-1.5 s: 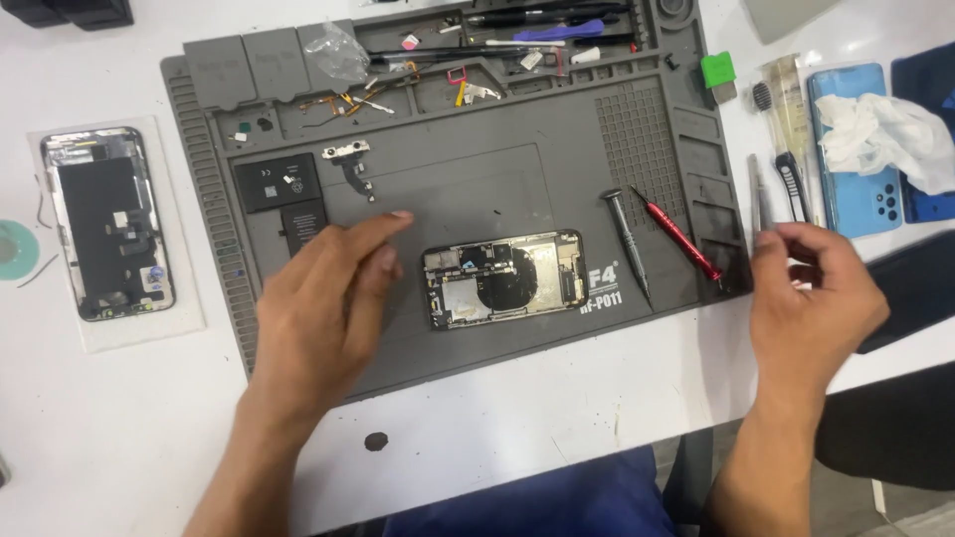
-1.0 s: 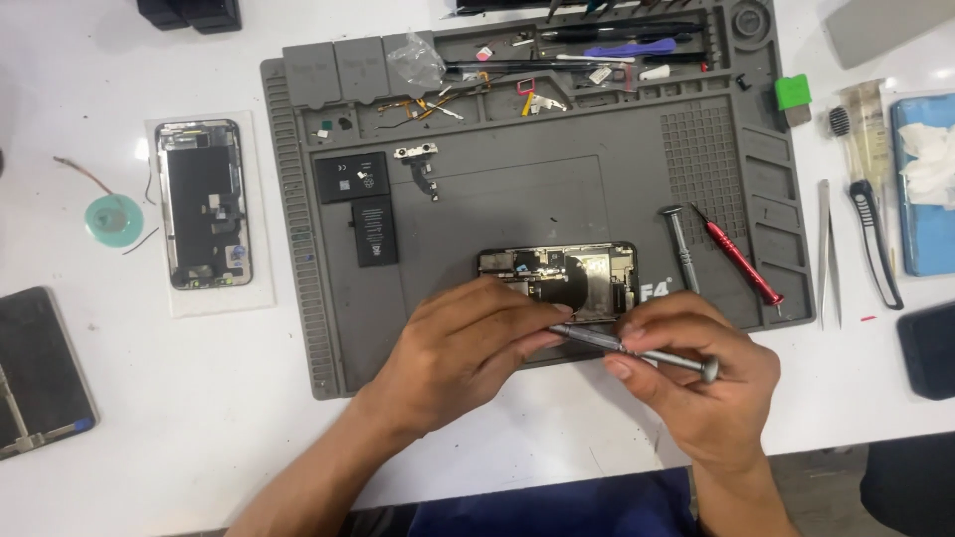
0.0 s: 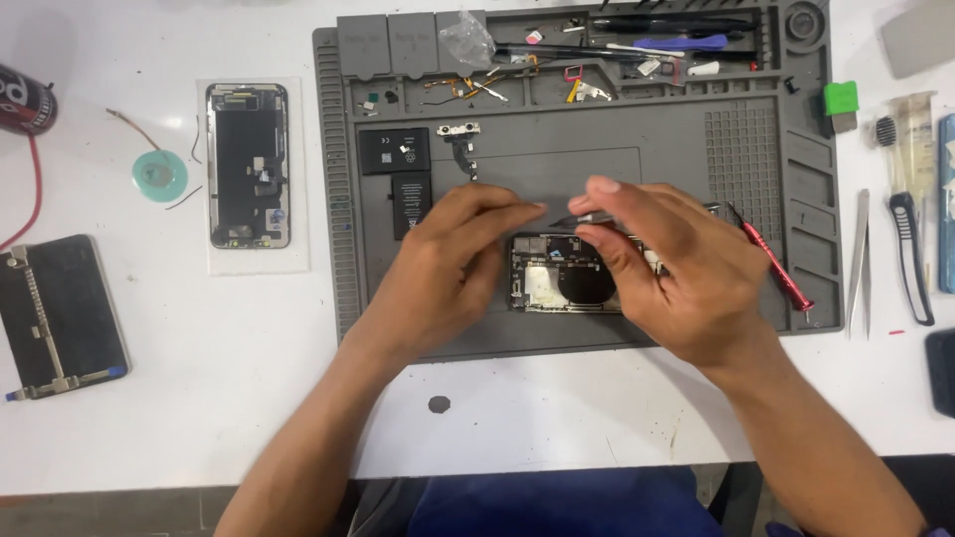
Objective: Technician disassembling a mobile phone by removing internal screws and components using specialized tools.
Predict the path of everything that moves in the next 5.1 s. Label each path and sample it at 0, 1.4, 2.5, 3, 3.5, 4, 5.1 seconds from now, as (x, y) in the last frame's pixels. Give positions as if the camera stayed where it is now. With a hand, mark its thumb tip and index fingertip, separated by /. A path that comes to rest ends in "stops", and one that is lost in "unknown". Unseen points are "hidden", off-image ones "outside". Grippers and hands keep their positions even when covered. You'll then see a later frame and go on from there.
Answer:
silver precision screwdriver: (600, 219) (592, 215) (564, 228) (531, 235) hidden hidden hidden
left hand: (486, 245)/(540, 213) (491, 237)/(530, 207) (531, 312)/(550, 216) (511, 317)/(535, 232) (493, 307)/(528, 245) (529, 318)/(529, 209) (547, 313)/(535, 170)
right hand: (587, 226)/(602, 190) (594, 222)/(606, 186) (558, 237)/(581, 199) (533, 245)/(536, 216) (517, 252)/(510, 239) (543, 238)/(511, 250) (542, 241)/(512, 256)

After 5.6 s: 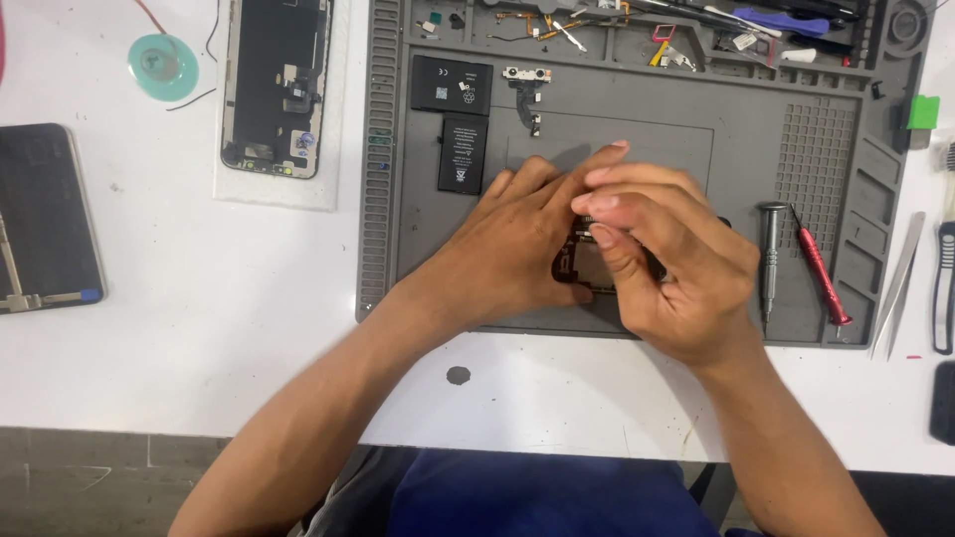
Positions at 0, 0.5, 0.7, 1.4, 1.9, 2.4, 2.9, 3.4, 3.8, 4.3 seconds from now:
opened phone chassis: (600, 265) (600, 265) (600, 265) (600, 265) (600, 265) (600, 265) (644, 251) (655, 247) (639, 218) (606, 218)
silver precision screwdriver: (585, 222) hidden hidden hidden (586, 212) (660, 187) hidden hidden hidden (655, 296)
left hand: (580, 291)/(621, 151) (568, 268)/(599, 207) (570, 233)/(604, 216) (579, 225)/(595, 220) (538, 235)/(569, 206) (546, 219)/(539, 226) (563, 282)/(558, 202) (565, 256)/(606, 178) (567, 214)/(544, 180) (576, 212)/(564, 163)
right hand: (602, 222)/(595, 206) (608, 215)/(594, 202) (595, 213)/(610, 203) (594, 227)/(606, 187) (585, 222)/(604, 199) (646, 196)/(699, 156) (660, 299)/(691, 174) (661, 309)/(716, 210) (619, 275)/(703, 227) (621, 299)/(642, 252)

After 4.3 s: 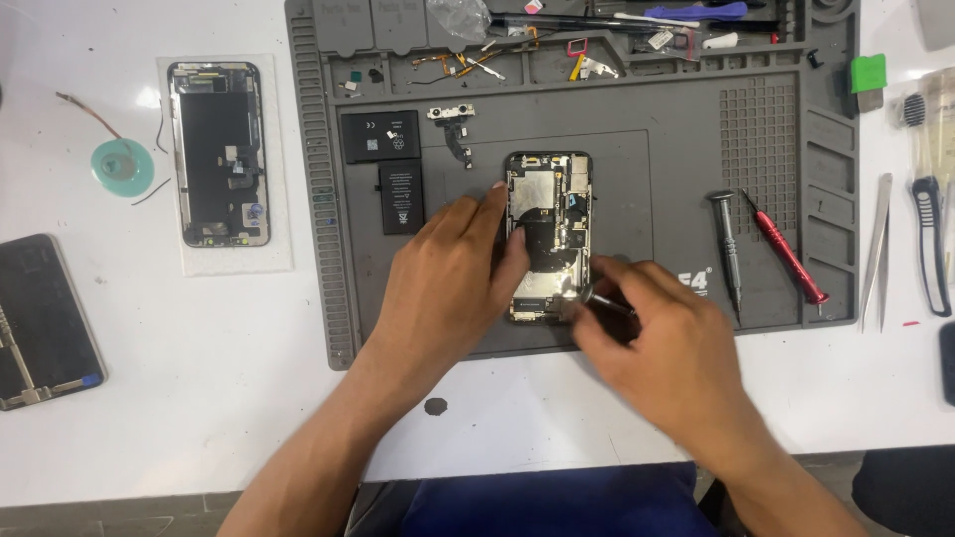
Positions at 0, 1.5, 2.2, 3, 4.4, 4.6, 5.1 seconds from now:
silver precision screwdriver: (609, 304) (597, 168) (591, 149) (605, 140) (822, 135) (932, 190) (654, 104)
left hand: (517, 234)/(500, 189) (525, 254)/(499, 222) (526, 256)/(499, 219) (528, 255)/(499, 219) (515, 216)/(518, 200) (558, 166)/(555, 151) (534, 146)/(579, 131)
right hand: (575, 312)/(592, 262) (586, 173)/(584, 152) (580, 161)/(583, 158) (583, 153)/(586, 169) (805, 113)/(779, 91) outside (620, 117)/(664, 63)

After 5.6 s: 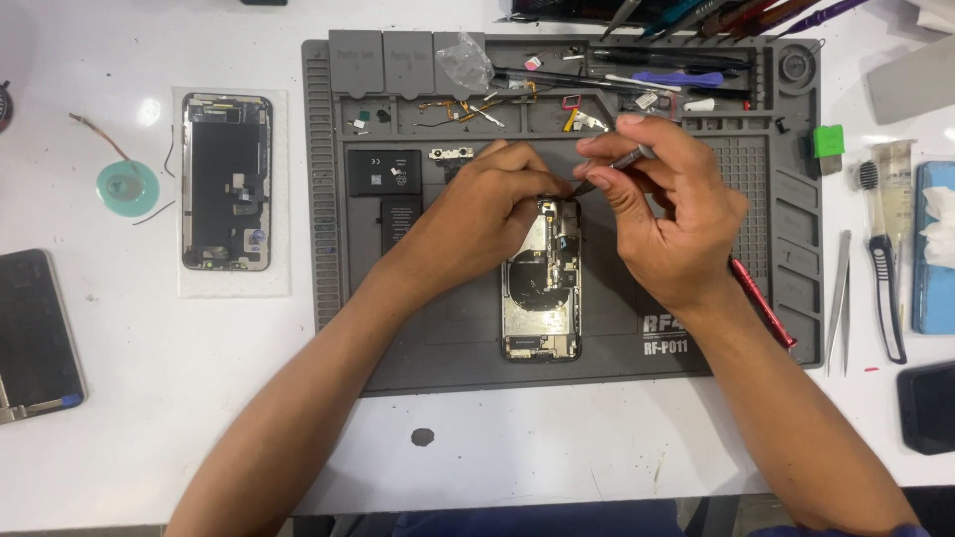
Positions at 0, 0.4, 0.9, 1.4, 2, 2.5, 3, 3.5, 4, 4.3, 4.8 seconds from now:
silver precision screwdriver: (616, 164) (611, 166) (593, 182) (604, 169) (759, 168) (896, 248) (825, 335) (802, 326) stops
metal tweezers: (840, 301) (840, 301) (840, 301) (840, 301) (840, 301) (840, 301) (840, 301) (758, 270) (654, 231) (661, 233) (643, 281)
left hand: (527, 195)/(572, 195) (526, 195)/(571, 196) (522, 195)/(561, 199) (527, 193)/(558, 200) (547, 197)/(533, 210) (557, 191)/(537, 215) (572, 196)/(558, 209) (538, 220)/(544, 200) (577, 326)/(540, 183) (566, 338)/(532, 184) (527, 224)/(539, 236)
right hand: (594, 168)/(625, 129) (587, 168)/(616, 134) (569, 186)/(581, 160) (590, 186)/(620, 112) (735, 179)/(864, 91) (874, 262)/(954, 212) (816, 338)/(837, 309) (878, 296)/(880, 291) (623, 226)/(628, 215) (635, 226)/(644, 223) (647, 283)/(675, 262)

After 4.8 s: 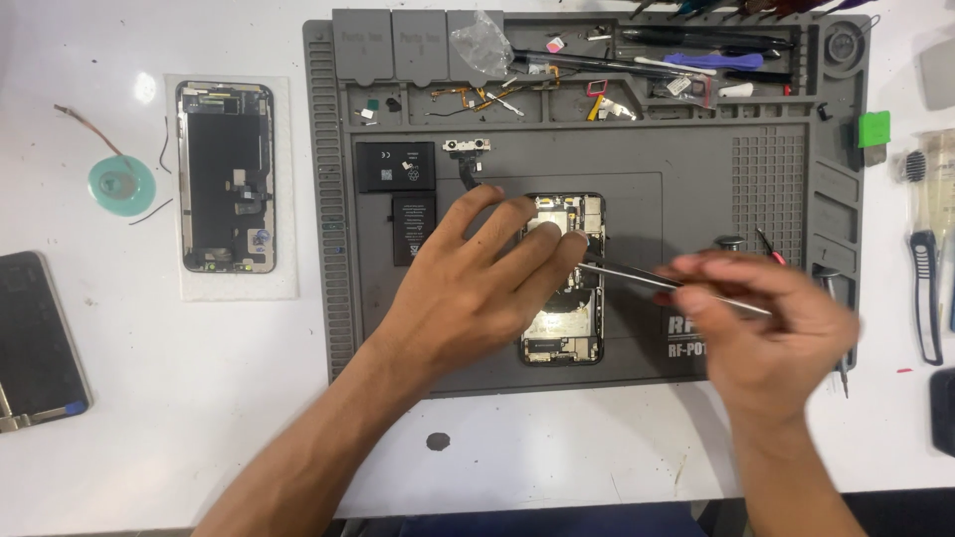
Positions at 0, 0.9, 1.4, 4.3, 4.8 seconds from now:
metal tweezers: (675, 286) (688, 268) (675, 279) stops
left hand: (553, 230)/(566, 242) (617, 288)/(646, 269) (615, 302)/(648, 295) unknown
right hand: (677, 288)/(709, 266) (683, 307)/(712, 270) (681, 310)/(696, 292) unknown

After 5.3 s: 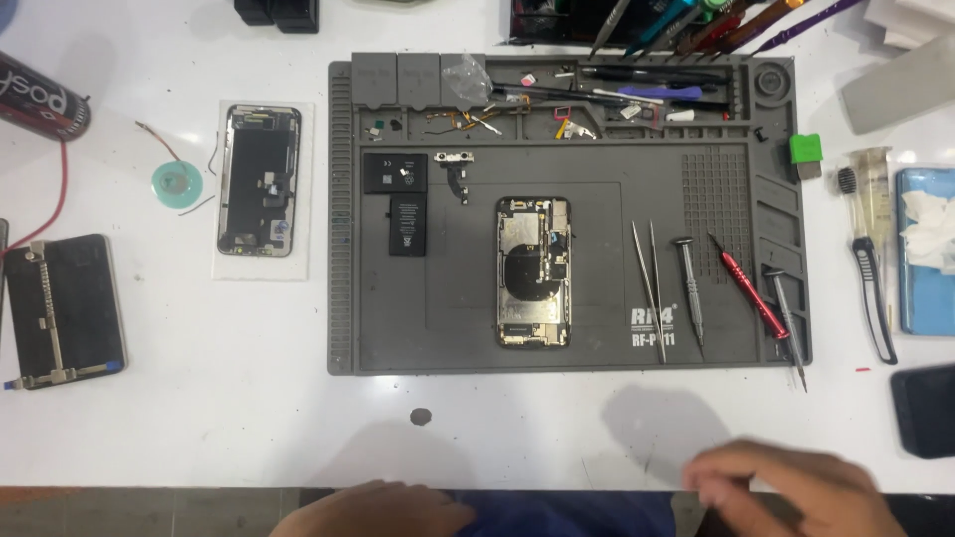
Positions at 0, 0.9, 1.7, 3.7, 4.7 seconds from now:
metal tweezers: (651, 289) (650, 274) (589, 239) (613, 277) (613, 277)
gray precision screwdriver: (692, 295) (692, 295) (694, 255) (695, 298) (695, 298)
left hand: outside (541, 256)/(536, 199) (559, 281)/(528, 199) (445, 238)/(454, 231) outside/(480, 524)
right hand: (704, 494)/(682, 479) (636, 273)/(658, 250) (589, 249)/(590, 220) unknown

